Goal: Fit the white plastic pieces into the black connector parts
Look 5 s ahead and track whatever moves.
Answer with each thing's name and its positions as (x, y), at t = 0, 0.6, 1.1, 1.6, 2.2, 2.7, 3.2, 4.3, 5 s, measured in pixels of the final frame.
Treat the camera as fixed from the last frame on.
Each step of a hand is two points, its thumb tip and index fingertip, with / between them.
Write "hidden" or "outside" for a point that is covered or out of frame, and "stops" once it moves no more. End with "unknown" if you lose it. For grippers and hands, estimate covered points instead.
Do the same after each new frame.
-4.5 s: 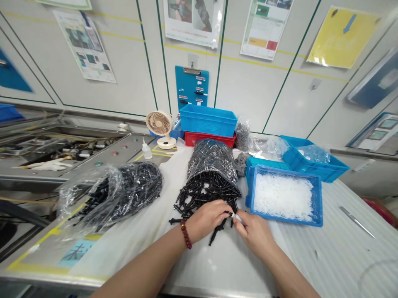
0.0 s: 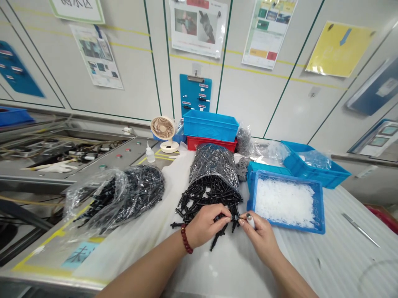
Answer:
white pen-shaped tool: (250, 220) (250, 220) (249, 221) (244, 222) (238, 215) (236, 218) (237, 218) (238, 226) (236, 221)
black connector part: (223, 217) (229, 219) (228, 218) (231, 220) (221, 220) hidden hidden hidden hidden
black connector part: hidden hidden hidden hidden hidden hidden (215, 203) (226, 219) (223, 216)
left hand: (228, 218)/(229, 220) (228, 220)/(232, 224) (232, 220)/(232, 218) (231, 222)/(235, 220) (221, 219)/(221, 222) (218, 217)/(218, 223) (222, 206)/(223, 206) (230, 222)/(233, 222) (228, 216)/(233, 217)
right hand: (241, 220)/(240, 226) (240, 219)/(240, 226) (240, 220)/(239, 225) (238, 220)/(236, 224) (238, 217)/(232, 217) (236, 219)/(236, 228) (237, 219)/(241, 230) (234, 224)/(238, 234) (236, 223)/(234, 229)

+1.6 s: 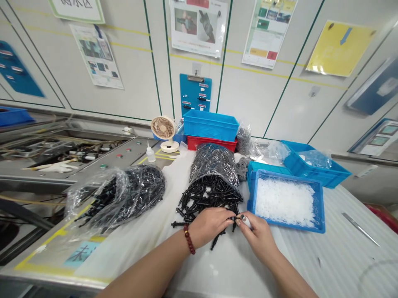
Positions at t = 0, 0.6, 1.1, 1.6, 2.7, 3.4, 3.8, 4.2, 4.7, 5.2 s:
white pen-shaped tool: (245, 220) (238, 214) (237, 216) (238, 217) (238, 224) (236, 220) (236, 219) (232, 220) stops
black connector part: (231, 219) (222, 219) hidden hidden hidden hidden hidden hidden hidden hidden
black connector part: hidden hidden hidden (215, 202) (227, 218) (224, 214) (223, 213) hidden hidden hidden
left hand: (232, 221)/(236, 218) (221, 217)/(222, 220) (218, 215)/(219, 222) (223, 205)/(224, 205) (230, 220)/(233, 220) (228, 214)/(233, 215) (228, 214)/(231, 216) unknown
right hand: (238, 218)/(236, 222) (239, 215)/(233, 215) (236, 217)/(236, 226) (238, 217)/(242, 228) (234, 223)/(238, 232) (237, 221)/(235, 227) (237, 221)/(236, 229) (226, 230)/(229, 223) (224, 232)/(227, 223) (232, 227)/(232, 228)

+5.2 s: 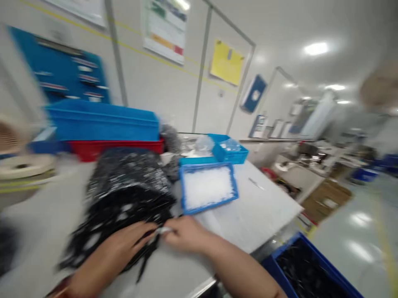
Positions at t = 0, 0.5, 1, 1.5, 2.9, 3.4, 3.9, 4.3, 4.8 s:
white pen-shaped tool: (164, 231) (165, 230) (166, 231) (168, 229) (165, 223) (167, 224) (165, 222) (165, 225) (166, 233)
black connector part: hidden (148, 233) (147, 234) (148, 234) (123, 219) hidden hidden hidden hidden
black connector part: hidden hidden hidden hidden hidden hidden (136, 225) (137, 229) (144, 235)
right hand: (163, 238)/(164, 239) (165, 233)/(168, 240) (167, 231)/(170, 240) (163, 231)/(172, 239) (161, 226)/(161, 231) (163, 227)/(162, 225) (164, 224)/(166, 233) (165, 227)/(169, 237) (163, 234)/(169, 242)

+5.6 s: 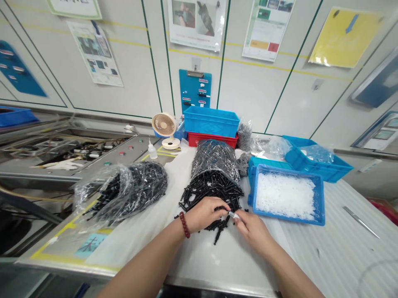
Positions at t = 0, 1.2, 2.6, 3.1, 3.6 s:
black connector part: (221, 209) (207, 194) hidden hidden hidden
left hand: (227, 211)/(231, 211) (221, 196)/(215, 197) (224, 211)/(226, 210) (225, 215)/(231, 212) (225, 216)/(230, 214)

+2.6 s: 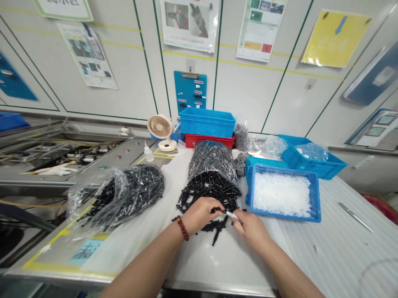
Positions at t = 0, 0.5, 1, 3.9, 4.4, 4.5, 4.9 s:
white pen-shaped tool: (231, 215) (230, 219) (231, 218) hidden hidden hidden (213, 226)

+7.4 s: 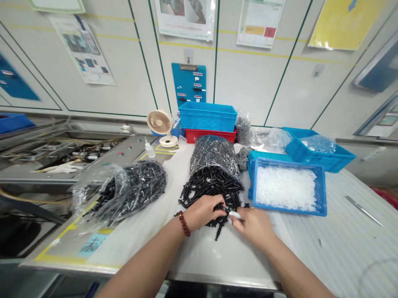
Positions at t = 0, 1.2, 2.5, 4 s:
black connector part: (220, 207) (222, 212) (220, 210) (210, 193)
left hand: (223, 213)/(224, 209) (225, 218)/(226, 216) (224, 214)/(229, 212) (221, 199)/(220, 195)

